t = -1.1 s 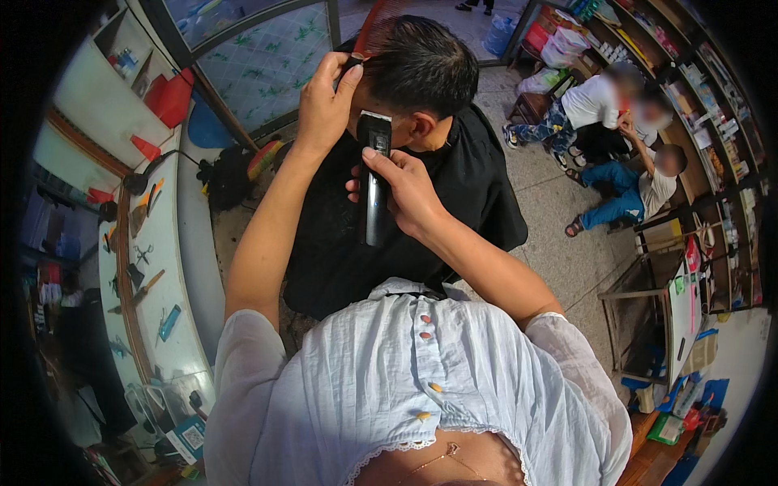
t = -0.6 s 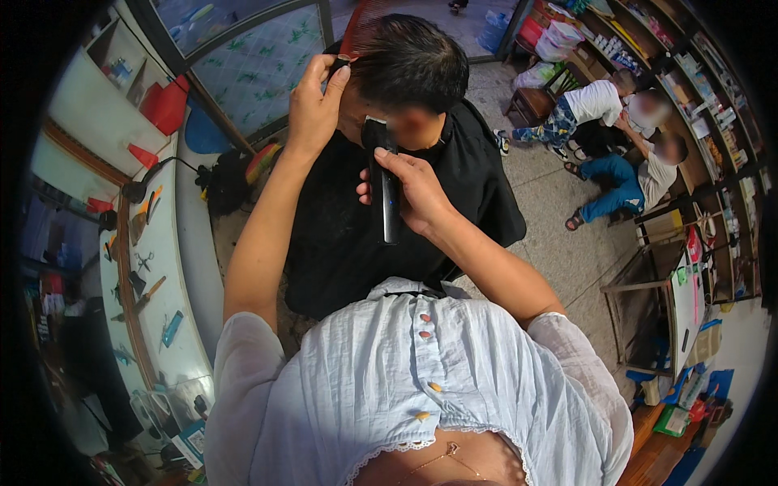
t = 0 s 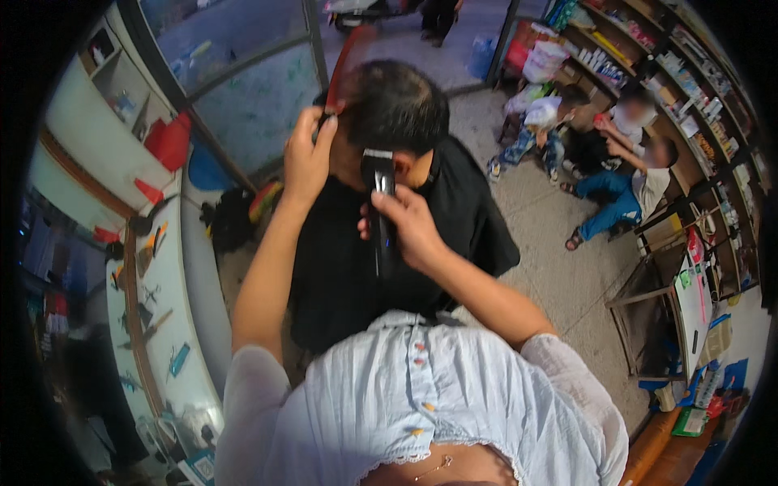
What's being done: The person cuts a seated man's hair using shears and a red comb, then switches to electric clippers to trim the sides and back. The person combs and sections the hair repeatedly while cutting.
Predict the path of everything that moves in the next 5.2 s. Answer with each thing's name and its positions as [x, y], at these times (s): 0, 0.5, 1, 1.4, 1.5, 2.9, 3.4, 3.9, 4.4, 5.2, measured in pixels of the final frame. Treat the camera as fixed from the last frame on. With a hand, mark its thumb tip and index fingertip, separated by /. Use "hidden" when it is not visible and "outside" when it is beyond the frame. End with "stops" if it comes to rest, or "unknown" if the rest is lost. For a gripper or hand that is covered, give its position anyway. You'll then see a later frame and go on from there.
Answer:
red comb with black handle: [339, 78] [350, 142] [372, 167] [374, 170] [372, 176] [371, 145] [368, 162] [372, 147] [368, 143] [364, 153]
black electric hair clippers: [382, 211] [454, 178] [432, 195] [447, 189] [459, 184] [442, 165] [434, 165] [461, 162] [425, 157] [450, 163]
left hand: [334, 118]/[329, 113] [315, 179]/[319, 163] [334, 183]/[340, 169] [346, 184]/[348, 167] [346, 188]/[349, 169] [337, 153]/[349, 140] [343, 171]/[349, 154] [336, 156]/[342, 142] [341, 155]/[346, 141] [335, 163]/[337, 149]
right hand: [375, 194]/[373, 198] [458, 164]/[448, 155] [443, 173]/[427, 163] [454, 175]/[444, 167] [463, 173]/[454, 169] [438, 184]/[451, 151] [430, 186]/[443, 153] [454, 182]/[467, 154] [424, 180]/[438, 144] [449, 184]/[460, 150]

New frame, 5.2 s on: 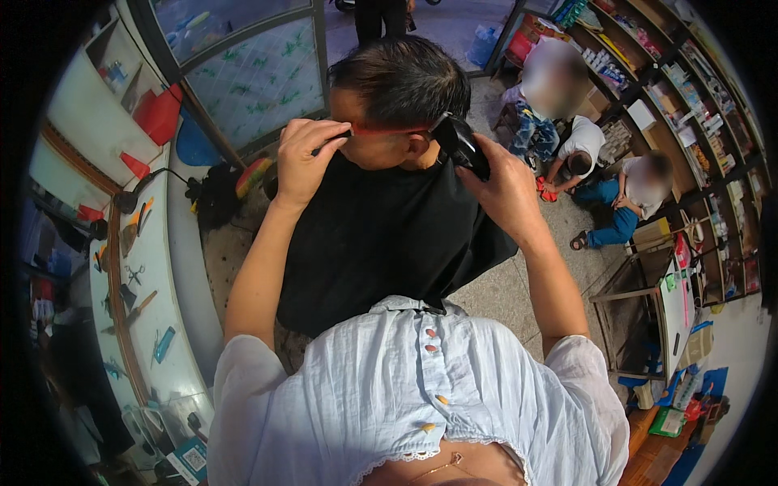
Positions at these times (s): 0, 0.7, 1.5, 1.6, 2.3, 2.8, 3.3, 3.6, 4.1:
red comb with black handle: [374, 131] [370, 150] [361, 130] [367, 148] [355, 122] hidden hidden hidden [401, 112]
black electric hair clippers: [464, 148] [443, 155] [410, 146] [419, 149] [425, 144] [419, 179] [481, 202] [487, 207] [491, 193]
left hand: [342, 140]/[346, 125] [343, 158]/[346, 141] [336, 142]/[339, 127] [340, 153]/[344, 137] [327, 132]/[329, 119] [344, 145]/[348, 129] [333, 140]/[336, 123] [349, 141]/[350, 122] [359, 144]/[364, 127]
right hand: [462, 171]/[476, 137] [443, 179]/[452, 146] [415, 173]/[429, 134] [422, 176]/[437, 136] [423, 171]/[439, 130] [400, 196]/[409, 152] [468, 207]/[484, 177] [475, 213]/[489, 185] [485, 197]/[485, 177]

